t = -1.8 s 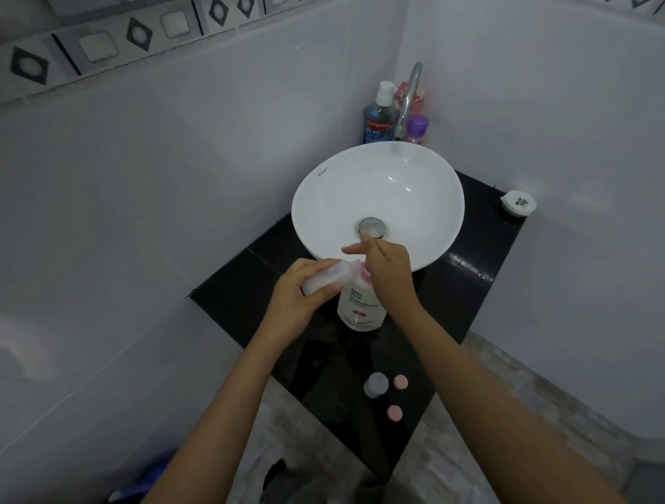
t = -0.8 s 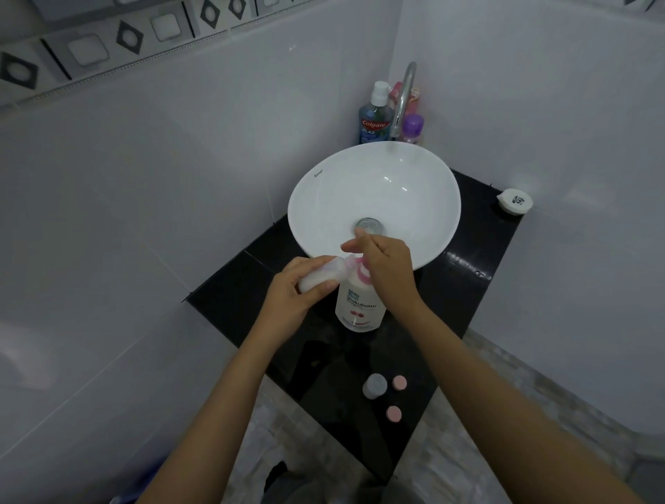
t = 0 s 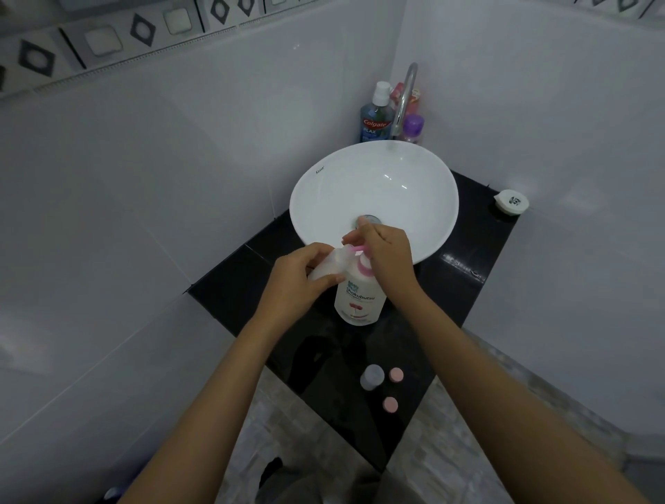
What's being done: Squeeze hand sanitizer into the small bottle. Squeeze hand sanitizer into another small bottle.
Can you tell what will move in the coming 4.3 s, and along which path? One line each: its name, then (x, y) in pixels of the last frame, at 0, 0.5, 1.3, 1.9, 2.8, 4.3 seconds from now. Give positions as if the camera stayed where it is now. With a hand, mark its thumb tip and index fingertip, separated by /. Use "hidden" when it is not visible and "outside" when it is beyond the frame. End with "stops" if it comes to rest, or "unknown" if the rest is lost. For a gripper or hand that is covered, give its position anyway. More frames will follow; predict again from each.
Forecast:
small translucent bottle: (330, 264) (330, 264) (336, 371) stops
small translucent bottle: (372, 377) (372, 377) (372, 377) (372, 378) (328, 264) (328, 263)
left hand: (348, 272)/(345, 250) (343, 273)/(337, 250) (343, 384)/(340, 366) (379, 389)/(376, 359) (344, 264)/(341, 241) (344, 267)/(340, 248)

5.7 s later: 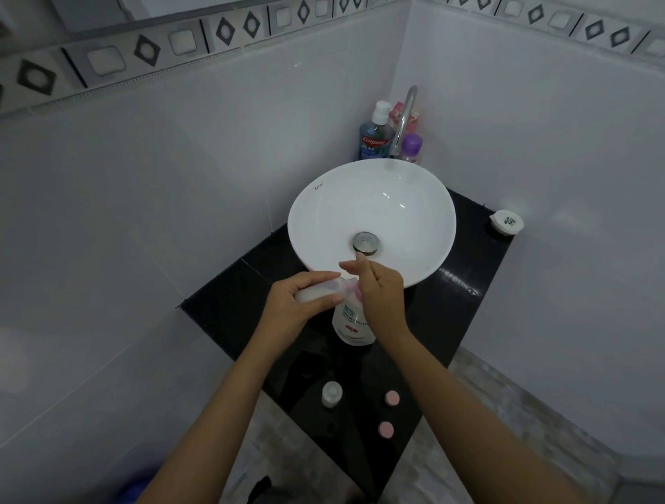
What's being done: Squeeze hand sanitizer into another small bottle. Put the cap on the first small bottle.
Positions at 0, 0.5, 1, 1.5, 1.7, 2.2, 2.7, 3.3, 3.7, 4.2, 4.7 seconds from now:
small translucent bottle: (321, 290) (323, 288) (324, 285) (326, 284) (331, 291) (325, 284) (322, 295) (334, 334) (343, 367) (329, 380) (337, 379)
small pink cap: (392, 398) (392, 398) (392, 398) (392, 398) (392, 398) (392, 398) (392, 398) (392, 398) (392, 398) (393, 390) (394, 378)
left hand: (340, 295)/(339, 271) (342, 292)/(341, 268) (341, 291)/(341, 267) (342, 291)/(341, 266) (343, 296)/(340, 267) (337, 292)/(335, 266) (334, 302)/(331, 276) (346, 343)/(348, 316) (354, 376)/(355, 347) (337, 389)/(339, 362) (348, 388)/(349, 361)
right hand: (361, 256)/(341, 263) (363, 251)/(345, 258) (363, 247)/(347, 254) (364, 253)/(346, 264) (365, 244)/(347, 251) (364, 245)/(349, 255) (361, 243)/(363, 240) (404, 272)/(405, 265) (401, 348)/(404, 345) (385, 392)/(394, 393) (394, 379)/(395, 360)

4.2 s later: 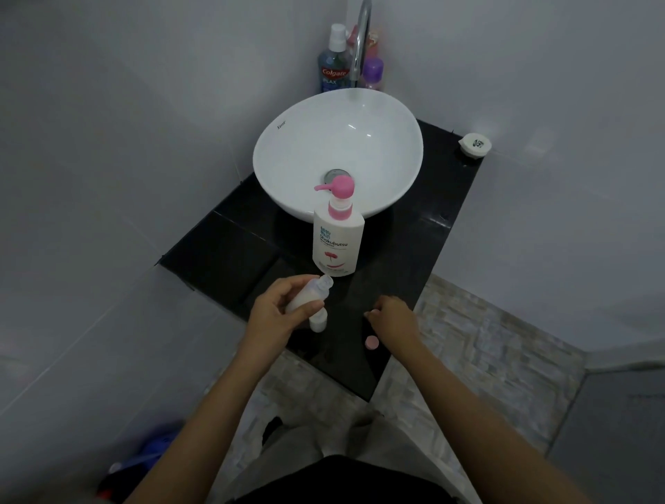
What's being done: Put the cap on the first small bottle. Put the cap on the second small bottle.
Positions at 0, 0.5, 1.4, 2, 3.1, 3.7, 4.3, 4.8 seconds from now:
small translucent bottle: (310, 295) (316, 293) (320, 296) (327, 296) (327, 300) (331, 307) (351, 300) (339, 315)
small pink cap: (372, 301) (368, 281) (356, 290) (362, 291) (363, 296) (363, 301) (364, 288) (343, 306)
left hand: (318, 302)/(318, 279) (328, 299)/(327, 276) (337, 300)/(340, 277) (345, 301)/(349, 276) (347, 304)/(348, 281) (354, 314)/(350, 284) (320, 308)/(312, 272) (313, 334)/(308, 300)
right hand: (369, 311)/(378, 312) (369, 283)/(368, 267) (355, 289)/(353, 285) (360, 287)/(360, 281) (362, 292)/(361, 289) (366, 292)/(359, 297) (359, 288)/(360, 277) (340, 310)/(340, 292)

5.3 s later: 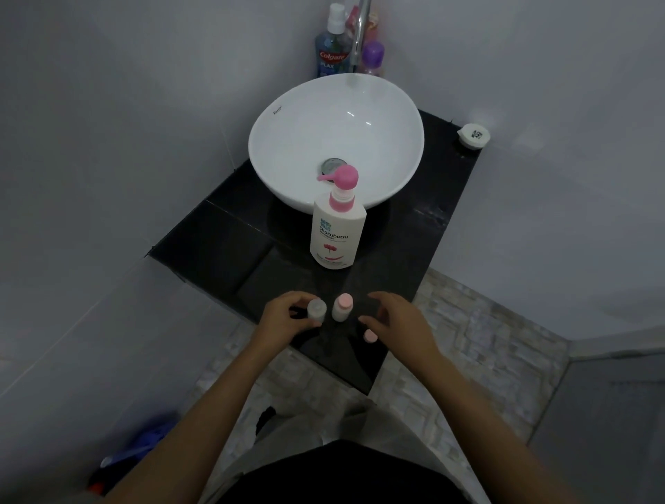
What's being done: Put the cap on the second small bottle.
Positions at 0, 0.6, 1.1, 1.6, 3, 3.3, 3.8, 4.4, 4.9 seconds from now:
small translucent bottle: (316, 311) (303, 296) (339, 303) (331, 305) (332, 294) (332, 293) (332, 291) (329, 287) (330, 285)
small pink cap: (370, 336) (367, 337) (366, 271) (369, 287) (374, 285) (375, 288) (373, 285) (369, 278) (370, 275)
left hand: (319, 323)/(320, 302) (306, 302)/(303, 275) (338, 299)/(340, 276) (336, 292)/(343, 281) (335, 284)/(345, 275) (335, 283)/(345, 274) (336, 279)/(344, 272) (332, 276)/(342, 266) (336, 278)/(340, 262)
right hand: (360, 315)/(368, 289) (364, 332)/(367, 333) (364, 267)/(362, 250) (370, 283)/(362, 264) (373, 285)/(370, 260) (380, 269)/(373, 259) (370, 280)/(366, 269) (368, 277)/(363, 255) (367, 266)/(361, 269)

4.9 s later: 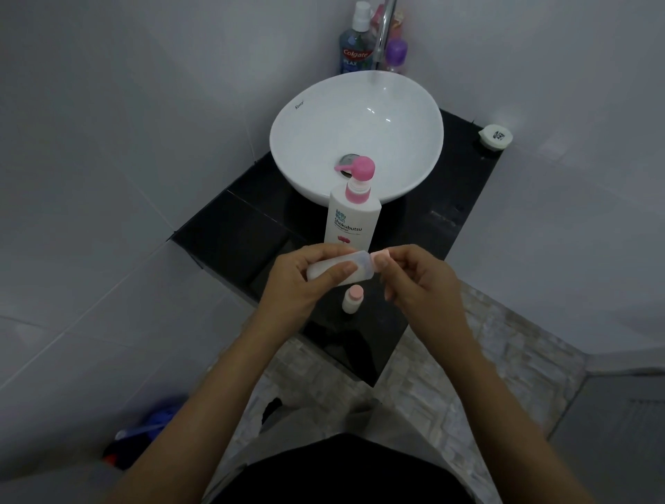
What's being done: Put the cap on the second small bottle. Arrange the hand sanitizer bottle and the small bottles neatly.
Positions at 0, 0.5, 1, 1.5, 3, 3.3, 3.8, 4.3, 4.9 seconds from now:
white pump bottle with pink pump: (352, 220) (352, 220) (352, 220) (352, 220) (349, 218) (328, 219) (211, 185) (181, 179) (168, 176)
small translucent bottle: (342, 269) (343, 270) (346, 282) (326, 297) stops
small pink cap: (380, 260) (381, 258) (358, 260) (327, 287) stops
left hand: (348, 264)/(352, 250) (352, 268)/(358, 249) (358, 292)/(358, 261) (331, 309)/(330, 287) (333, 232)/(334, 210) (317, 234)/(313, 217) (214, 210)/(201, 203) (185, 202)/(173, 200) (175, 198)/(158, 196)
right hand: (378, 253)/(373, 256) (382, 252)/(374, 253) (355, 263)/(358, 236) (377, 266)/(377, 257) (361, 237)/(364, 223) (345, 237)/(347, 229) (243, 195)/(239, 185) (208, 182)/(198, 170) (196, 182)/(188, 168)

